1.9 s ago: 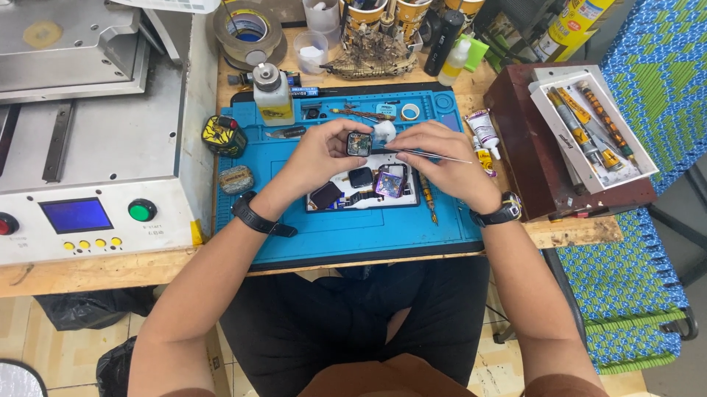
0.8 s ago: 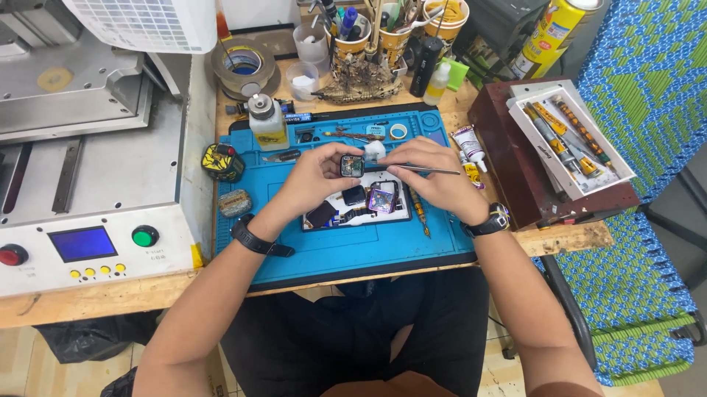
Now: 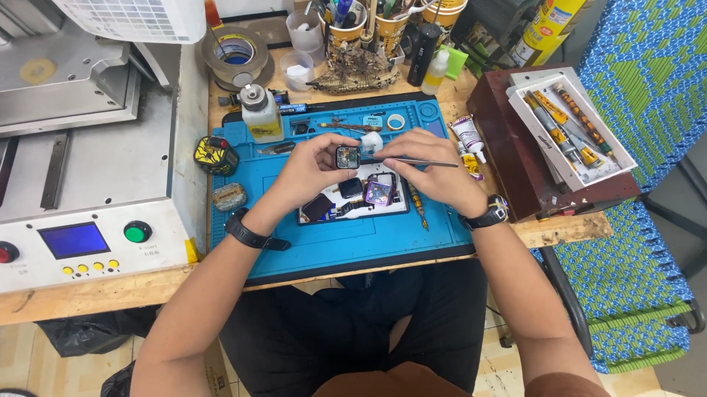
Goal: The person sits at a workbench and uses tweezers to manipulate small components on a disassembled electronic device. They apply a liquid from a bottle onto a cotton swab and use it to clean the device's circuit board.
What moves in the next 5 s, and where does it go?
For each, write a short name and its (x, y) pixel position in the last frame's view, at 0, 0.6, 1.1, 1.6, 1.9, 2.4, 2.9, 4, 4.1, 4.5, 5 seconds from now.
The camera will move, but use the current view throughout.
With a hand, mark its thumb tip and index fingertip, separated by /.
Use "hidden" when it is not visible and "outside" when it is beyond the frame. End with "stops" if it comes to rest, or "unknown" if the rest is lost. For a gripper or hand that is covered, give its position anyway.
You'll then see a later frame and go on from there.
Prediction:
opened smartwatch body: (347, 158) (349, 160) (355, 167) (360, 170) (359, 168) (354, 163) stops
left hand: (352, 174)/(353, 142) (354, 178)/(357, 146) (362, 185)/(366, 149) (363, 188)/(367, 154) (362, 184)/(366, 151) (359, 179)/(366, 145) stops
right hand: (383, 160)/(375, 156) (383, 159)/(376, 154) (381, 163)/(373, 160) (378, 167)/(371, 164) (385, 160)/(378, 158) (379, 171)/(370, 169) (375, 172)/(366, 169) (383, 164)/(375, 163) (382, 164)/(375, 164) (383, 165)/(375, 162) (374, 176)/(367, 168)

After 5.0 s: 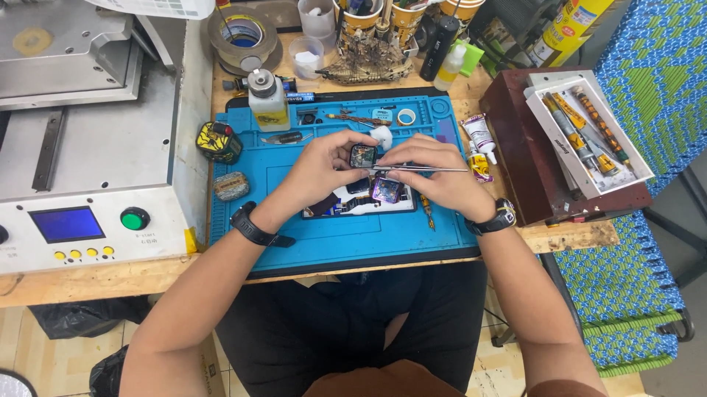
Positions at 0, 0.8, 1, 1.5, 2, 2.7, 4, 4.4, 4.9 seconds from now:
right hand: (385, 172)/(379, 163) (387, 168)/(379, 162) (395, 162)/(389, 158) stops

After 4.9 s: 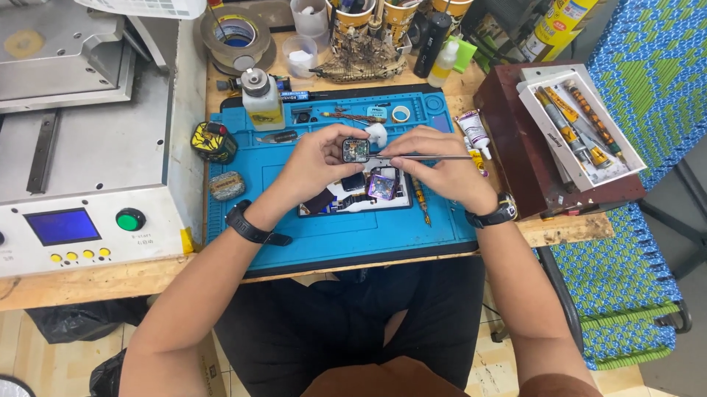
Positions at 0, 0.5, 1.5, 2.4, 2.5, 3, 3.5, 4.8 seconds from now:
opened smartwatch body: (356, 150) (354, 150) (358, 154) (368, 168) stops
left hand: (360, 169)/(365, 134) (358, 168)/(363, 133) (360, 174)/(364, 139) (366, 186)/(373, 151) stops

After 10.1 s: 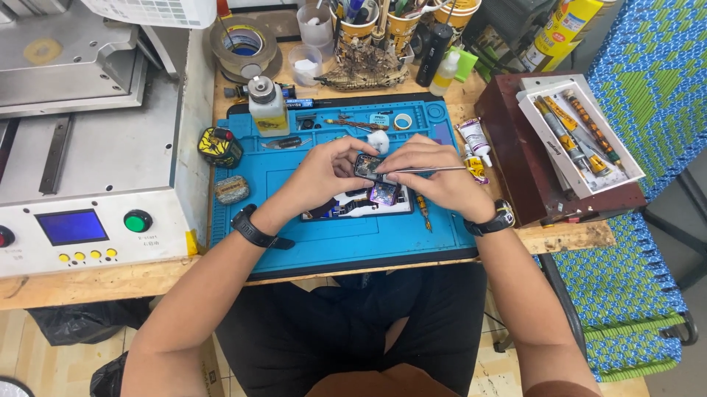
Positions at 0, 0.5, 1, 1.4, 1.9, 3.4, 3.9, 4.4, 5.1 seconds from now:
opened smartwatch body: (368, 168) (367, 168) (353, 151) (355, 153) (357, 155) (358, 157) (357, 156) (358, 159) (352, 165)
metal tweezers: (421, 170) (430, 162) (451, 117) (417, 143) (419, 144) (411, 159) (405, 161) (407, 159) (429, 130)
left hand: (367, 184)/(374, 150) (368, 184)/(373, 151) (364, 166)/(355, 137) (358, 169)/(354, 139) (361, 174)/(361, 141) stops
right hand: (385, 175)/(379, 171) (397, 163)/(390, 159) (428, 114)/(408, 118) (393, 141)/(384, 144) (387, 148)/(378, 147) (379, 158)/(372, 159) (375, 164)/(368, 162) (378, 161)/(370, 161) (403, 128)/(395, 135)

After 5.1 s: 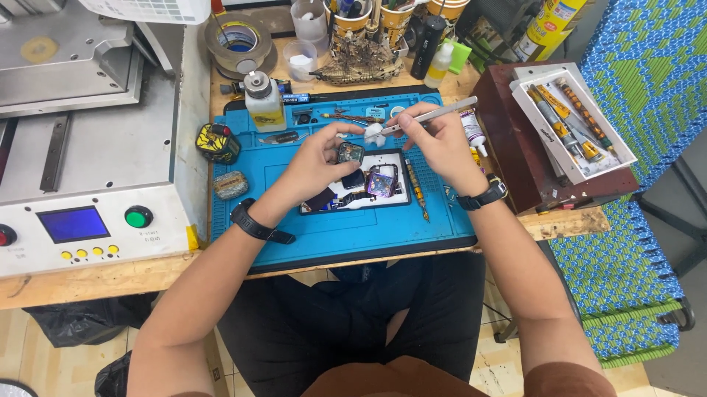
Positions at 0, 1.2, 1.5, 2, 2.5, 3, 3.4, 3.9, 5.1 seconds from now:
opened smartwatch body: (350, 154) (338, 151) (335, 151) (329, 148) (325, 146) (326, 145) (326, 146) (329, 151) (347, 150)
metal tweezers: (425, 117) (412, 125) (417, 122) (414, 126) (416, 127) (416, 129) (415, 130) (455, 100) (311, 51)
left hand: (357, 164)/(360, 133) (360, 156)/(360, 147) (356, 152)/(357, 147) (353, 140)/(357, 145) (353, 137)/(355, 145) (354, 137)/(355, 147) (355, 137)/(356, 149) (355, 144)/(359, 149) (361, 165)/(357, 139)
right hand: (400, 115)/(392, 122) (389, 124)/(384, 134) (390, 121)/(385, 129) (389, 127)/(381, 127) (385, 132)/(376, 131) (385, 135)/(375, 131) (386, 137)/(376, 135) (424, 99)/(413, 96) (282, 55)/(280, 64)

